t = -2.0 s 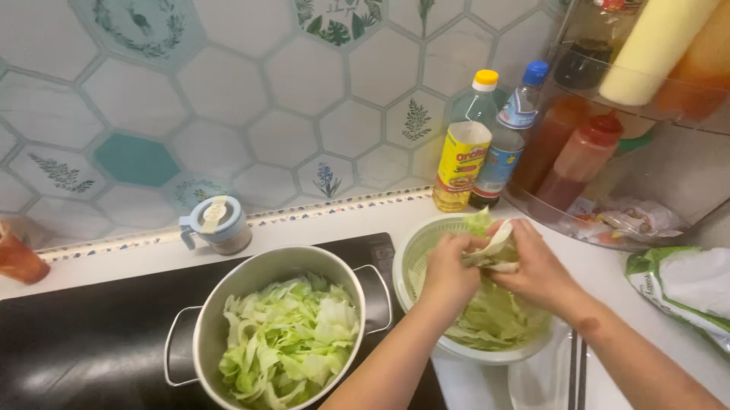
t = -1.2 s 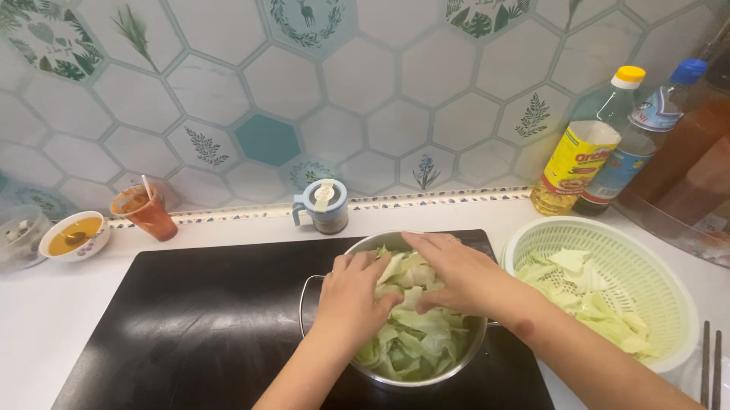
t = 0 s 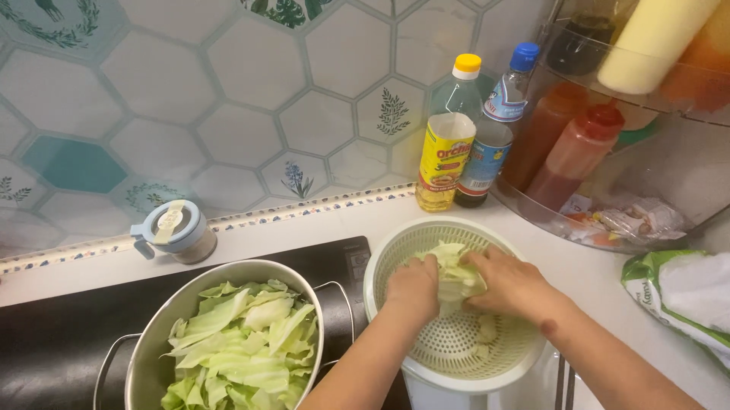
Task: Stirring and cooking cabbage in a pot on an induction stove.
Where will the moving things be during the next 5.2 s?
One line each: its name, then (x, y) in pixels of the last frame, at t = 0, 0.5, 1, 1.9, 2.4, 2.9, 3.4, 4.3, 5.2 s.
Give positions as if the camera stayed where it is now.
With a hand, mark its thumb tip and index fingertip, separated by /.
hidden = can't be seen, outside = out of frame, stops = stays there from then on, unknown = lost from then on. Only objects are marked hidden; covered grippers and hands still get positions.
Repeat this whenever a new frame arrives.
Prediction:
pair of dark chopsticks: (566, 385) (566, 385) (566, 385) (566, 385) (566, 385) (566, 385) (566, 385) (566, 385) (570, 402)
chopped cabbage leaves: (452, 273) (462, 262) (428, 262) (234, 354) (217, 365) (240, 359) (243, 350) stops
left hand: (431, 308)/(427, 266) (448, 282)/(448, 253) (422, 295)/(410, 251) (197, 378)/(223, 308) (195, 356)/(190, 345) (212, 343)/(218, 305) (432, 317)/(430, 287) (368, 259)/(367, 230) (421, 348)/(386, 346)
right hand: (469, 311)/(464, 262) (458, 284)/(456, 254) (424, 280)/(433, 239) (242, 357)/(235, 320) (237, 354)/(232, 326) (254, 344)/(253, 318) (479, 351)/(467, 334) (388, 260)/(387, 251) outside/(542, 384)

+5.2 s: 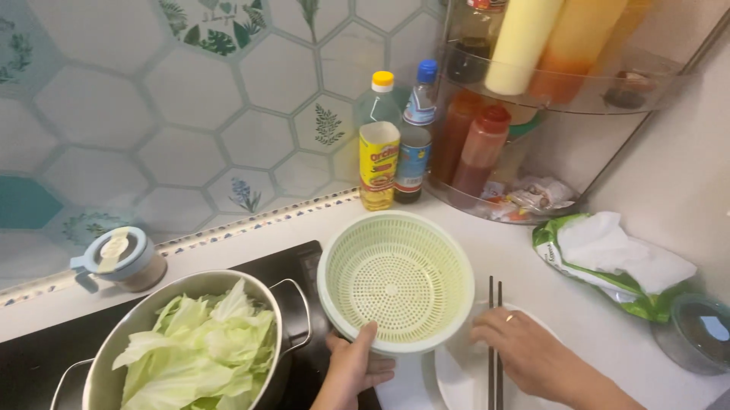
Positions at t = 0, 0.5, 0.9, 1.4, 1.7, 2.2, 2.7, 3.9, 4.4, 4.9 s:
light green plastic colander: (396, 282) (450, 226) (502, 188) (469, 215) (521, 273) (501, 320) outside stops
pair of dark chopsticks: (495, 342) (576, 322) (579, 276) (582, 218) (584, 184) (461, 199) (237, 316) (256, 271) (243, 305) (228, 314)
white plate: (496, 367) (496, 367) (450, 339) (365, 282) (385, 295) stops
chopped cabbage leaves: (200, 353) (200, 353) (200, 353) (200, 353) (200, 353) (200, 353) (189, 392) (172, 384) (190, 374) (178, 385)
left hand: (372, 323)/(344, 330) (405, 274)/(409, 254) (436, 239)/(432, 228) (415, 261)/(392, 251) (460, 314)/(437, 288) (463, 353)/(440, 341) (116, 360)/(116, 371) (83, 361)/(94, 383) stops
right hand: (507, 353)/(472, 330) (523, 319)/(531, 303) (473, 295)/(481, 298) (479, 227)/(489, 241) (555, 161)/(562, 193) (438, 183)/(432, 202) (164, 351)/(171, 342) (160, 299)/(178, 301) (159, 344)/(172, 333) (141, 337)/(169, 335)

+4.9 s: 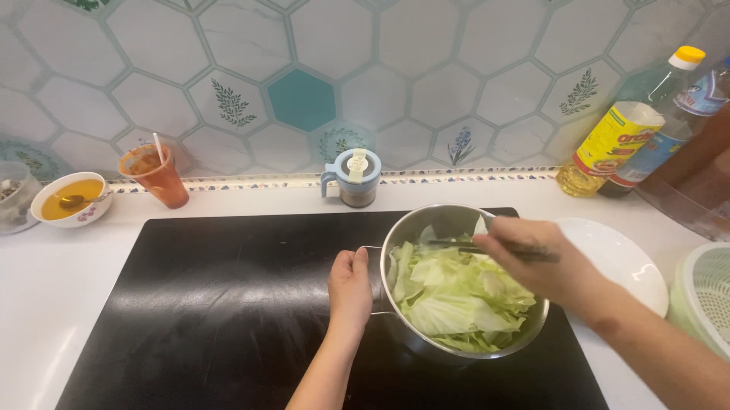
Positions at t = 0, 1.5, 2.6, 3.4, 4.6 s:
pair of dark chopsticks: (493, 248) (533, 212) (539, 232) (533, 225) (483, 258)
right hand: (478, 243)/(503, 248) (513, 188)/(517, 207) (520, 217)/(526, 229) (531, 212)/(532, 216) (470, 258)/(484, 255)

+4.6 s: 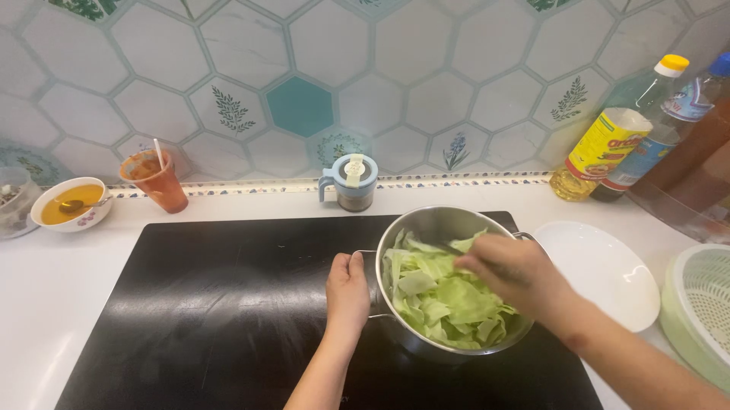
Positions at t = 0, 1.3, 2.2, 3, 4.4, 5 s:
pair of dark chopsticks: (477, 260) (486, 285) (548, 227) (478, 253) (463, 264) (485, 260)
right hand: (465, 259)/(479, 257) (456, 268)/(475, 273) (532, 192)/(538, 213) (463, 251)/(480, 254) (447, 266)/(449, 265) (473, 256)/(480, 257)

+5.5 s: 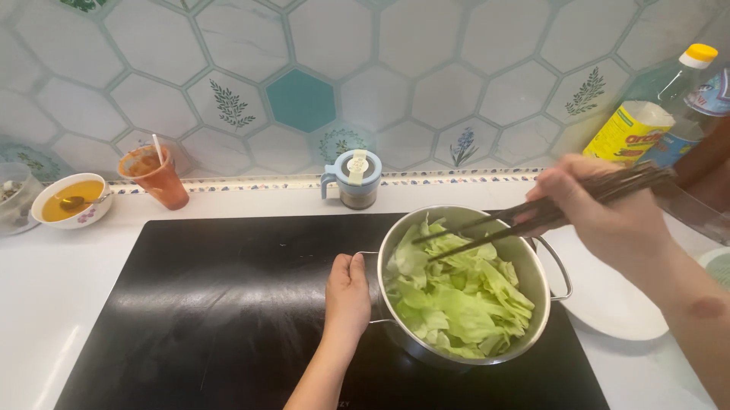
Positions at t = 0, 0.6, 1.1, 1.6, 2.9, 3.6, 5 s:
pair of dark chopsticks: (538, 213) (515, 249) (476, 274) (499, 260) (561, 223) (528, 233) (529, 242)
right hand: (545, 178)/(538, 199) (505, 234)/(506, 244) (448, 272)/(468, 270) (466, 250)/(480, 253) (537, 188)/(537, 222) (505, 224)/(510, 238) (501, 253)/(511, 245)

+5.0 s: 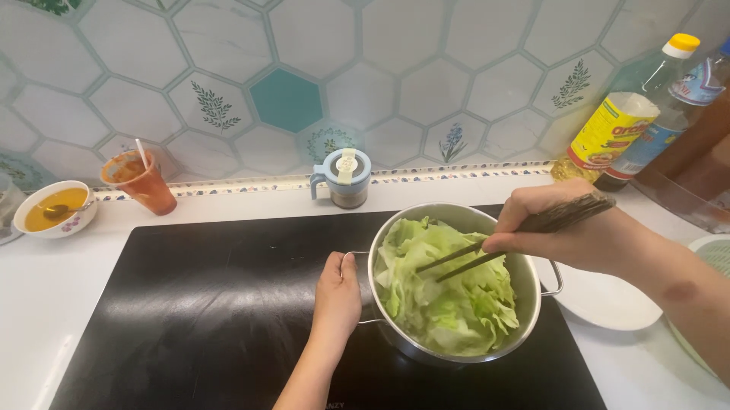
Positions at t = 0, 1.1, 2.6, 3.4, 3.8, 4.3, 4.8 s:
pair of dark chopsticks: (516, 237) (504, 235) (486, 268) (480, 270) (511, 234) (569, 206) (500, 238)
right hand: (489, 249)/(498, 240) (493, 230)/(494, 234) (465, 269)/(468, 265) (461, 274)/(472, 273) (505, 212)/(504, 225) (561, 171)/(548, 191) (475, 217)/(481, 236)

